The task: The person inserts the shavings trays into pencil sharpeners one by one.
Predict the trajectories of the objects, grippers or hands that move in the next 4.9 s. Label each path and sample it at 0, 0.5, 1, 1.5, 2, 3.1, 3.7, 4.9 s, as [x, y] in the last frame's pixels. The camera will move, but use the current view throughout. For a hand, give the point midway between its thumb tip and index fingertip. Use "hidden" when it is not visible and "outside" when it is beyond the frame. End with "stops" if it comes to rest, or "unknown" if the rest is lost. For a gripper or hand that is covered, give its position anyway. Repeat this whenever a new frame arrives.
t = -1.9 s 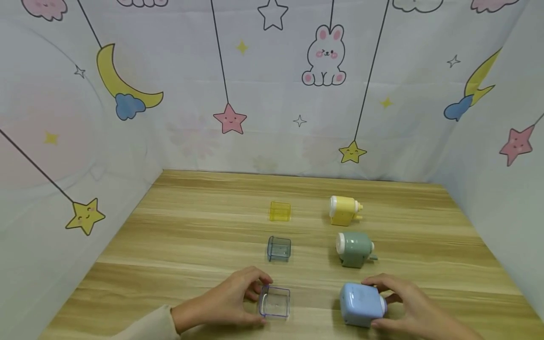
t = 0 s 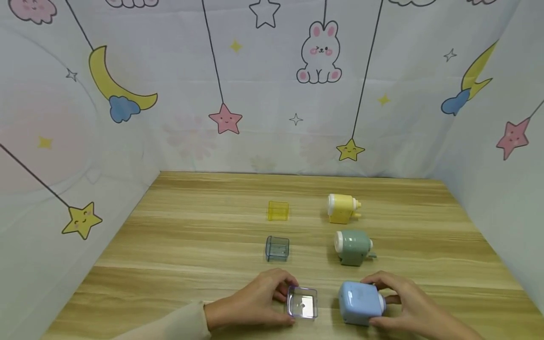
clear shavings tray: [303, 303] [316, 304] [324, 305] [328, 305] [331, 306] stops
left hand: [291, 301] [305, 302] [312, 303] [318, 304] [323, 304] [328, 303] [330, 303] [334, 302]

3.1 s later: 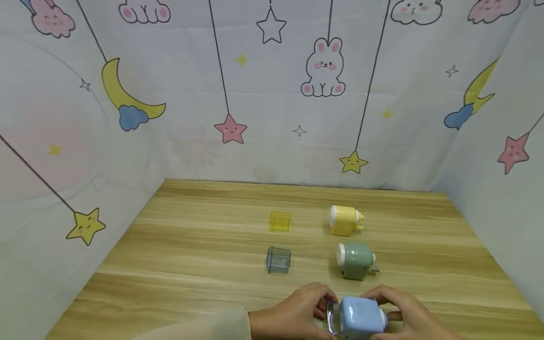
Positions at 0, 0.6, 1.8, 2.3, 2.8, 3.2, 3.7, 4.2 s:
left hand: [331, 317] [333, 317] [336, 316] [338, 317] [340, 317] [341, 318] [343, 315] [322, 305]

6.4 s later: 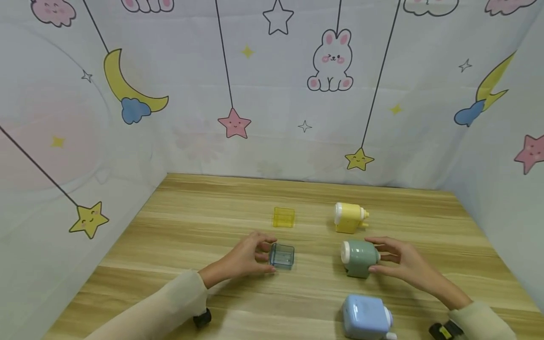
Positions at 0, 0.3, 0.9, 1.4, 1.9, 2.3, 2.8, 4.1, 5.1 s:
gray-green translucent shavings tray: [282, 256] [282, 256] [283, 257] [286, 256] [296, 258] [304, 259] [313, 260] [329, 262] [335, 262]
left hand: [272, 252] [273, 253] [273, 253] [276, 253] [286, 255] [294, 256] [303, 257] [317, 259] [324, 259]

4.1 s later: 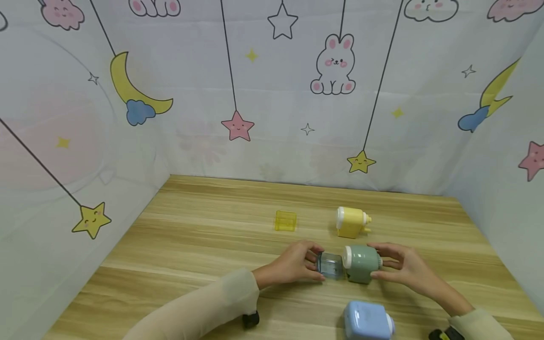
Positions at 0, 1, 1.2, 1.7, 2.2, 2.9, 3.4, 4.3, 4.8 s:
gray-green translucent shavings tray: [331, 265] [337, 266] [338, 266] [339, 265] [340, 265] [342, 266] [345, 269] hidden hidden
left hand: [319, 263] [326, 263] [327, 263] [329, 262] [333, 263] [339, 263] [343, 266] stops

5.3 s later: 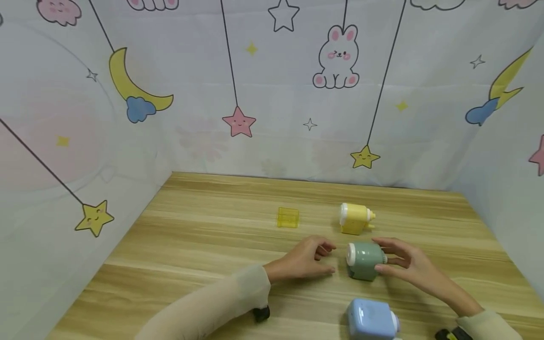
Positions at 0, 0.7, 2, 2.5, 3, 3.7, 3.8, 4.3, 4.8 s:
left hand: [330, 257] [288, 246] [272, 216] [276, 214] stops
right hand: [368, 250] [382, 242] [372, 218] [359, 211] [353, 212] stops

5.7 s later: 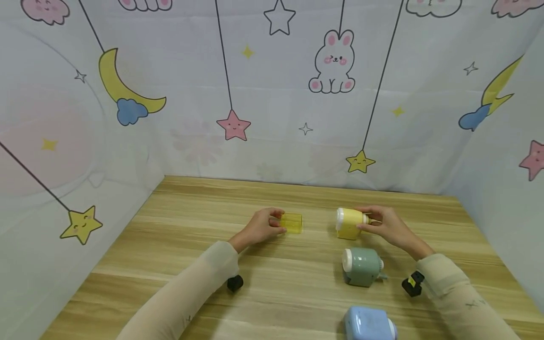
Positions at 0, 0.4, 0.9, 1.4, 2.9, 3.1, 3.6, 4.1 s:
yellow translucent shavings tray: [291, 223] [294, 223] [298, 224] [300, 224] [305, 224] stops
left hand: [281, 220] [283, 221] [287, 221] [289, 221] [296, 222] stops

